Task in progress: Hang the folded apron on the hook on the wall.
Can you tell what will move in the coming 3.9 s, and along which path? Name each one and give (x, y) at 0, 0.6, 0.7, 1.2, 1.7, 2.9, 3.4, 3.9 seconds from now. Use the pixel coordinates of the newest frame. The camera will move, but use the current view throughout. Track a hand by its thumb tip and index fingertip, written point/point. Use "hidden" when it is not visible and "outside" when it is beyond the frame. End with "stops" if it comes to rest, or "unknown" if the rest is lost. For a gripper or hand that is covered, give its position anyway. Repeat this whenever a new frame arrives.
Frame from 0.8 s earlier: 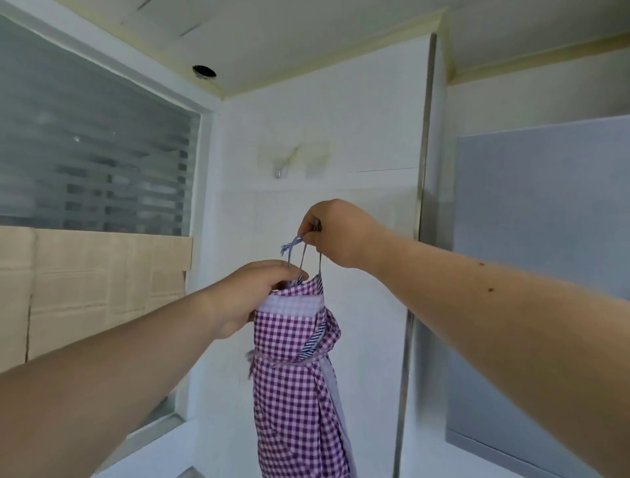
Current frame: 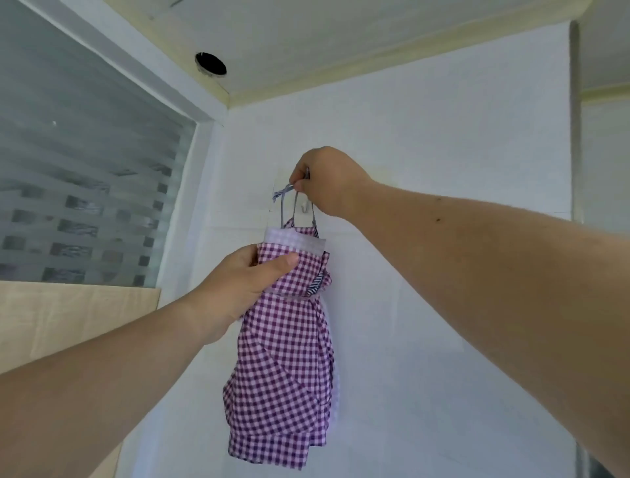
purple checkered folded apron: (282, 347) (275, 343) (272, 345) (283, 367) (274, 366) (257, 356) (260, 355) (264, 360)
left hand: (295, 252)/(297, 254) (268, 250)/(274, 255) (266, 252)/(272, 258) (260, 267)/(272, 282) (267, 324)/(271, 332) (247, 395)/(256, 405) (248, 418)/(235, 436) (245, 417)/(241, 420)
right hand: (304, 178)/(301, 185) (310, 202)/(300, 206) (311, 203)/(300, 208) (307, 241)/(318, 258) (275, 282)/(287, 304) (242, 399)/(260, 393) (252, 416)/(260, 419) (259, 423)/(279, 409)

